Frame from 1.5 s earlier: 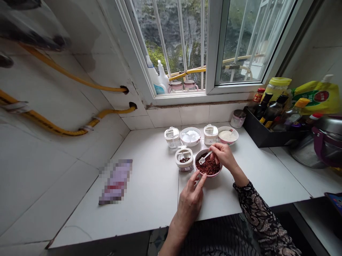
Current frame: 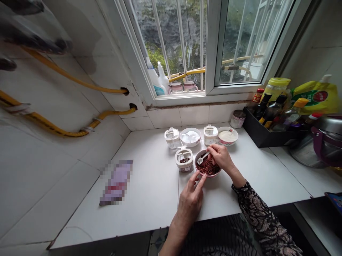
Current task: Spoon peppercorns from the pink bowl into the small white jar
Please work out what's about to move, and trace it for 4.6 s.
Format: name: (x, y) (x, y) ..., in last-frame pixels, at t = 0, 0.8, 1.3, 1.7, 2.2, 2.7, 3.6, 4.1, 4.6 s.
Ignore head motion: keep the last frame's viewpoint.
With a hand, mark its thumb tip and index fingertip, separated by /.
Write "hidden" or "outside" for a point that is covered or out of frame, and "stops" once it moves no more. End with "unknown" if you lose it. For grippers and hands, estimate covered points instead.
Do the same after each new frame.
small white plastic spoon: (203, 158) (203, 162) (204, 160) (201, 150) (204, 153) (204, 159) (203, 162) (205, 159) (192, 154)
right hand: (206, 148)/(206, 153) (206, 151)/(206, 156) (207, 148)/(208, 153) (208, 141)/(207, 146) (208, 145)/(207, 151) (209, 148)/(208, 154) (206, 152)/(206, 156) (208, 147)/(209, 152) (196, 150)/(194, 153)

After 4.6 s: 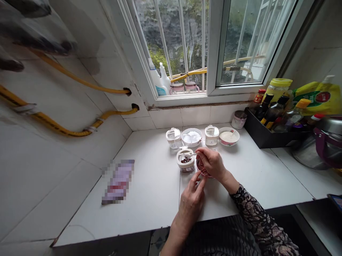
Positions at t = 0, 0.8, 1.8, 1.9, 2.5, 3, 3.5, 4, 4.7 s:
small white plastic spoon: (193, 154) (206, 158) (206, 158) (206, 157) (199, 151) (207, 156) (205, 159) (206, 158) (192, 155)
right hand: (198, 150)/(196, 153) (210, 148)/(209, 155) (211, 148)/(209, 153) (211, 148)/(210, 153) (205, 145)/(202, 149) (211, 146)/(210, 153) (209, 148)/(209, 154) (210, 147)/(211, 152) (197, 150)/(195, 153)

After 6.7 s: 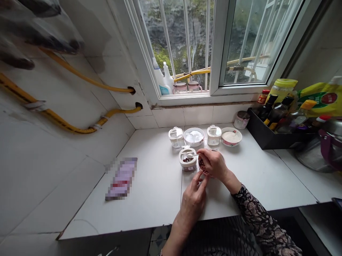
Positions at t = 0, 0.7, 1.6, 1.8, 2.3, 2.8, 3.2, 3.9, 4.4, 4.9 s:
small white plastic spoon: (194, 155) (206, 158) (207, 158) (206, 159) (207, 157) (195, 154) (208, 161) stops
right hand: (200, 153)/(197, 155) (210, 149)/(208, 155) (211, 149)/(209, 155) (210, 150)/(209, 156) (212, 145)/(212, 150) (200, 151)/(198, 154) (211, 150)/(211, 156) (211, 151)/(210, 157) (212, 149)/(212, 155) (212, 148)/(212, 154)

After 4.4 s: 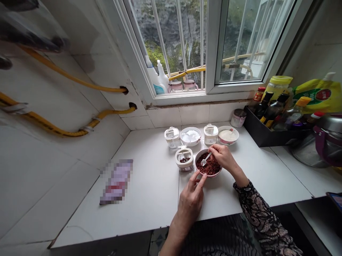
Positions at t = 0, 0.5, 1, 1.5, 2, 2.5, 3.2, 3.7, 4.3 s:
small white plastic spoon: (206, 159) (205, 160) (200, 150) (201, 151) (203, 160) (204, 158) (191, 154) (204, 163) (205, 160)
right hand: (209, 148)/(209, 154) (209, 147)/(209, 153) (207, 140)/(206, 145) (208, 144)/(205, 148) (206, 149)/(206, 156) (208, 146)/(209, 151) (197, 153)/(193, 154) (205, 150)/(207, 156) (208, 147)/(209, 152)

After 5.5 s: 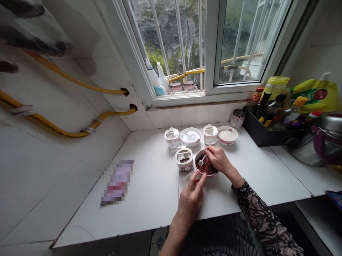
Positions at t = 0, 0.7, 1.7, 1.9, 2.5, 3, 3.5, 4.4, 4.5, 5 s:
right hand: (205, 149)/(205, 155) (207, 148)/(206, 154) (207, 149)/(206, 155) (207, 149)/(206, 155) (207, 149)/(206, 155) (207, 149)/(207, 154) (207, 142)/(208, 147) (206, 150)/(207, 156) (204, 152)/(205, 158) (207, 147)/(208, 152)

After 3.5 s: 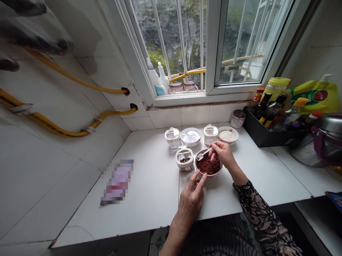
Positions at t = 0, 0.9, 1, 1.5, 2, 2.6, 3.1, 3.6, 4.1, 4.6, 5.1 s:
small white plastic spoon: (204, 154) (205, 163) (203, 163) (205, 160) (200, 149) (206, 154) (203, 164) (205, 162) (205, 162) (205, 156) (192, 155)
right hand: (208, 142)/(209, 148) (206, 150)/(207, 156) (205, 152)/(206, 158) (208, 147)/(209, 152) (208, 140)/(207, 143) (209, 143)/(209, 148) (204, 151)/(206, 158) (206, 149)/(207, 155) (207, 148)/(208, 154) (208, 144)/(210, 149) (199, 153)/(195, 154)

